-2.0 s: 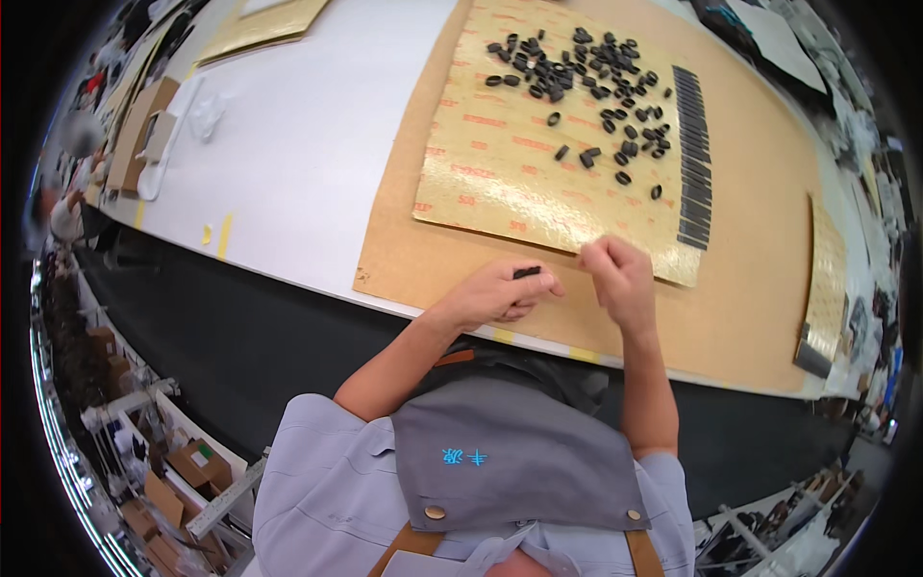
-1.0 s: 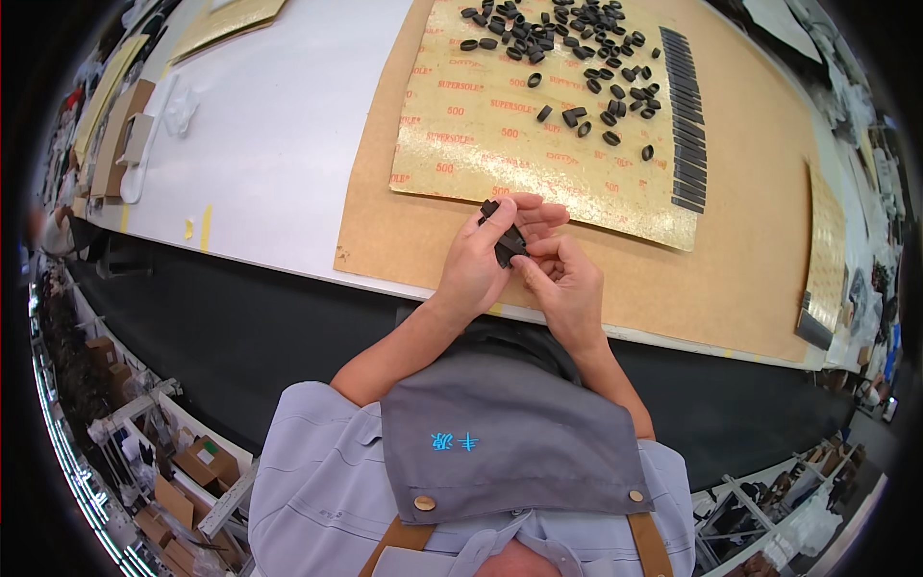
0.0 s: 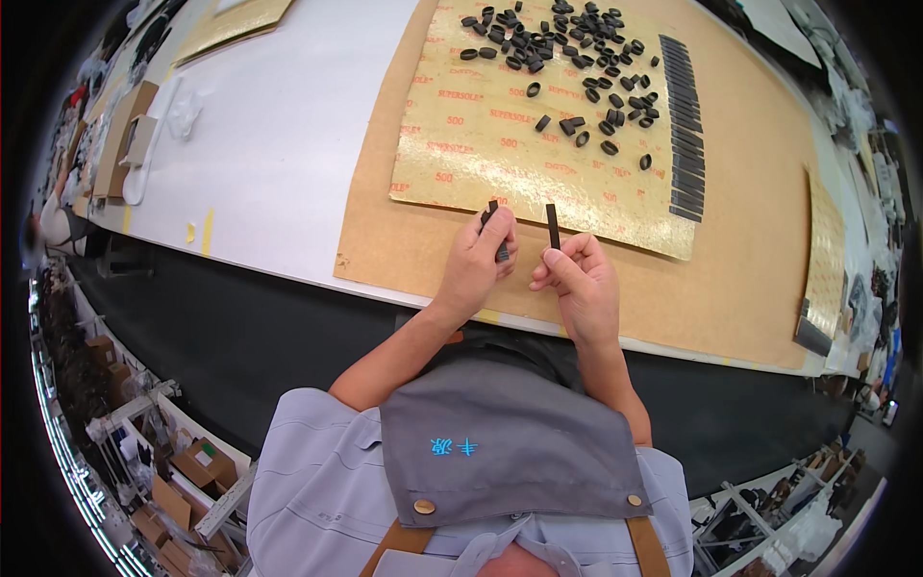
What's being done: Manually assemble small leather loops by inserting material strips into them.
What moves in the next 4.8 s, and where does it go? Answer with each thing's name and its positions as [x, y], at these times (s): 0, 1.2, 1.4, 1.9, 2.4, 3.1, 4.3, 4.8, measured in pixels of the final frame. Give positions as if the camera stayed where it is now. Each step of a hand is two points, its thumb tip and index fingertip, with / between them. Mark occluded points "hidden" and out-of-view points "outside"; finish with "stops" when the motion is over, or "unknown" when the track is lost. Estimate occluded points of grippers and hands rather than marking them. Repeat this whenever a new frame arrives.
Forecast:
bunch of black leather strips: [496, 231] [514, 250] [510, 246] [513, 251] [508, 257] [515, 254] [519, 255] [515, 263]
black leather loop strip: [552, 228] [560, 257] [557, 255] [546, 273] [542, 276] [549, 278] [542, 276] [536, 282]
left hand: [506, 215]/[511, 239] [542, 250]/[545, 250] [542, 260]/[546, 260] [545, 282]/[528, 278] [537, 274]/[530, 277] [537, 272]/[529, 276] [535, 276]/[526, 280] [531, 285]/[524, 286]
right hand: [550, 253]/[557, 252] [568, 257]/[564, 253] [569, 255]/[567, 246] [553, 280]/[546, 269] [554, 275]/[552, 272] [566, 282]/[561, 271] [552, 276]/[555, 271] [543, 278]/[547, 273]

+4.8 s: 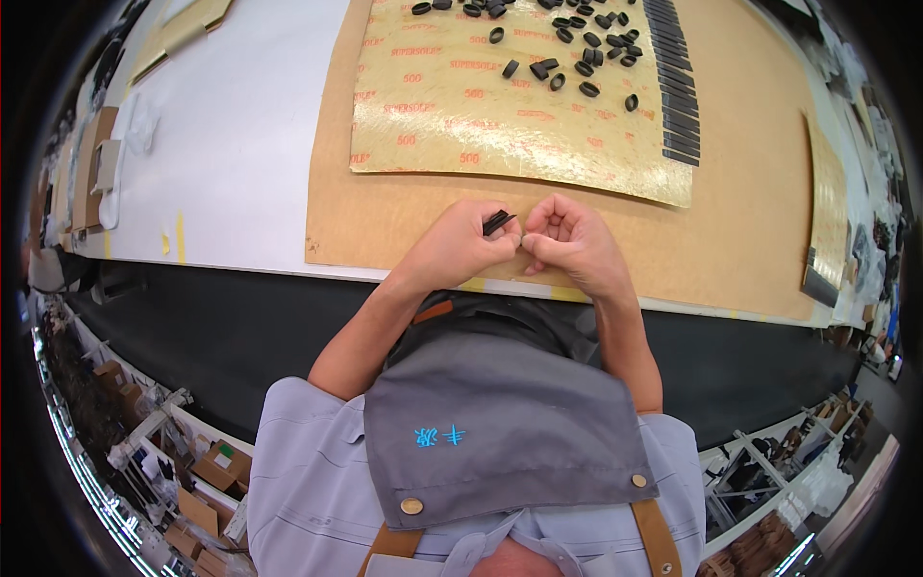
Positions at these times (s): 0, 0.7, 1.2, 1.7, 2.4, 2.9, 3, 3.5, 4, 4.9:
bunch of black leather strips: [496, 222] [519, 223] [511, 198] [489, 188] [467, 191] [484, 210] [480, 207] [488, 208] [494, 209] [497, 211]
black leather loop strip: hidden hidden hidden hidden [516, 188] [529, 227] [526, 223] [536, 225] [530, 230] [526, 230]
left hand: [515, 245]/[509, 246] [531, 245]/[523, 244] [533, 217]/[530, 228] [509, 177]/[535, 176] [499, 187]/[507, 195] [526, 230]/[515, 234] [518, 225]/[511, 232] [519, 220]/[510, 231] [520, 226]/[510, 234] [517, 226]/[500, 238]
right hand: [528, 236]/[531, 230] [547, 245]/[555, 262] [547, 216]/[552, 229] [506, 194]/[500, 191] [533, 187]/[533, 187] [535, 225]/[533, 222] [540, 221]/[538, 218] [553, 230]/[545, 217] [547, 230]/[539, 226] [537, 227]/[540, 223]

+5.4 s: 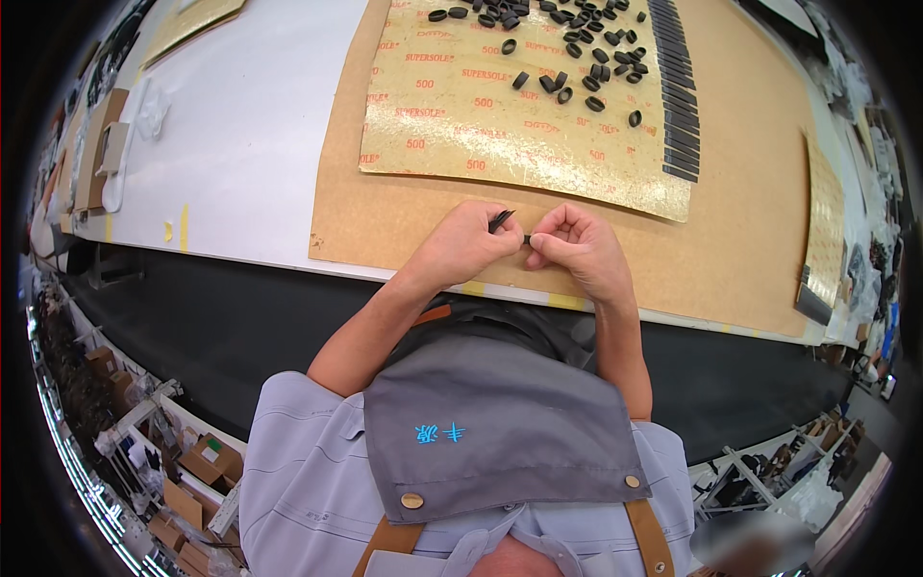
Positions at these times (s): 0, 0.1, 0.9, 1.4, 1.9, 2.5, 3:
bunch of black leather strips: [499, 221] [498, 221] [481, 229] [474, 227] [455, 192] [472, 197] [474, 193]
left hand: [519, 238]/[510, 245] [517, 234]/[499, 247] [510, 244]/[512, 234] [508, 238]/[511, 229] [452, 152]/[481, 154] [465, 156]/[492, 159] [472, 156]/[496, 159]
right hand: [537, 238]/[540, 235] [534, 237]/[539, 234] [534, 237]/[537, 261] [520, 234]/[527, 254] [532, 185]/[545, 187] [494, 224]/[492, 228] [538, 201]/[501, 199]

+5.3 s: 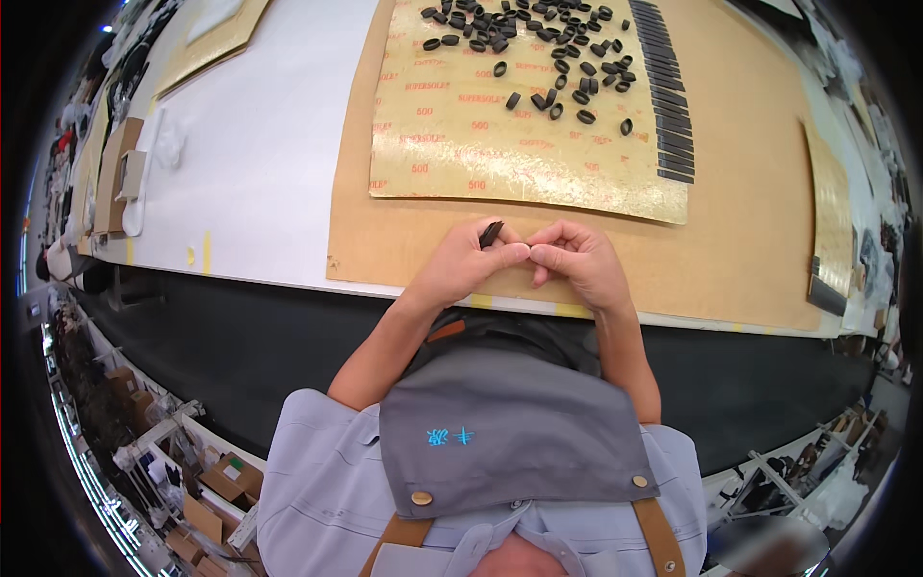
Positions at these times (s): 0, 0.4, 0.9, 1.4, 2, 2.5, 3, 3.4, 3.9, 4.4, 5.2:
bunch of black leather strips: [490, 235] [491, 234] [499, 229] [503, 232] [502, 231] [502, 231] [503, 235] [503, 234] [497, 233] [472, 232] [453, 208]
black leather loop strip: [529, 251] [527, 253] [539, 252] [530, 256] [528, 252] [527, 253] [526, 255] [532, 255] [539, 195] [544, 136] [527, 107]
left hand: [525, 249]/[517, 255] [523, 250]/[516, 256] [520, 250]/[514, 258] [521, 252]/[513, 260] [519, 252]/[511, 260] [518, 253]/[509, 262] [519, 255]/[514, 259] [520, 256]/[514, 260] [523, 257]/[517, 255] [490, 208]/[513, 228] [467, 194]/[486, 206]
right hand: [536, 249]/[530, 244] [536, 251]/[535, 249] [557, 259]/[546, 242] [545, 253]/[541, 252] [538, 251]/[542, 246] [536, 250]/[541, 247] [533, 251]/[537, 248] [546, 245]/[542, 264] [530, 255]/[533, 277] [544, 161]/[567, 132] [527, 239]/[531, 235]

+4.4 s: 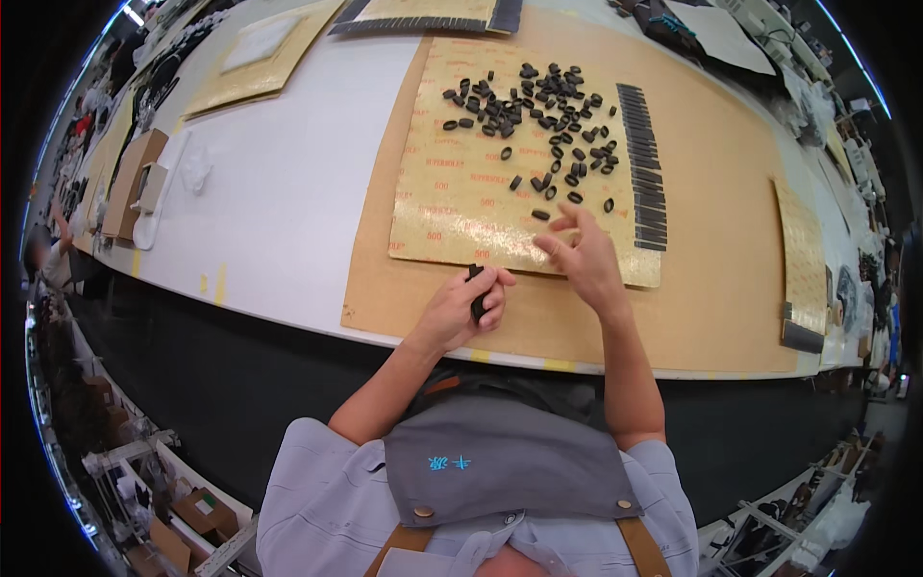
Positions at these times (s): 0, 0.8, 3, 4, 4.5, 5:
bunch of black leather strips: [476, 294] [461, 272] [499, 301] [501, 304] [516, 304] [510, 292]
black leather loop strip: [541, 215] [530, 190] stops
black leather loop strip: hidden [509, 292] [523, 316] [523, 318] hidden hidden
left hand: [493, 274]/[510, 293] [475, 261]/[489, 273] [515, 316]/[508, 321] [514, 319]/[506, 324] [523, 320]/[514, 323] [526, 312]/[526, 309]
right hand: [540, 236]/[560, 212] [522, 303]/[525, 299] [533, 316]/[535, 313] [529, 317]/[534, 315] [531, 319]/[533, 323] [538, 305]/[541, 322]

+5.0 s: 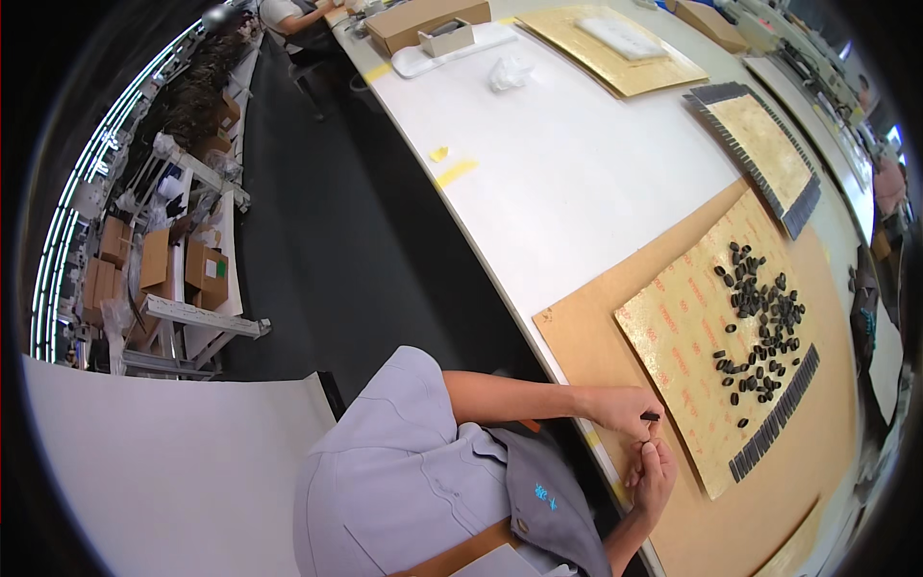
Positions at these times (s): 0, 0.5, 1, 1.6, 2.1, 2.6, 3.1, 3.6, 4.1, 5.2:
bunch of black leather strips: [649, 417] [646, 410] [643, 394] [641, 393] [632, 392] [631, 388] [637, 398] [638, 403] [638, 405] [633, 412]
black leather loop strip: hidden hidden hidden [649, 405] [645, 414] [635, 416] [640, 427] [640, 434] [638, 431] [628, 436]
left hand: [646, 440]/[645, 437] [652, 430]/[649, 435] [657, 390]/[666, 405] [650, 395]/[655, 407] [641, 409]/[638, 406] [630, 411]/[625, 406] [640, 424]/[631, 421] [637, 425]/[629, 424] [633, 426]/[625, 425] [627, 432]/[621, 430]
right hand: [651, 442]/[639, 453] [646, 443]/[633, 454] [645, 414]/[650, 411] [646, 415]/[649, 406] [651, 424]/[647, 420] [642, 426]/[639, 422] [644, 433]/[643, 427] [649, 444]/[647, 437] [646, 438]/[647, 436] [634, 440]/[624, 450]

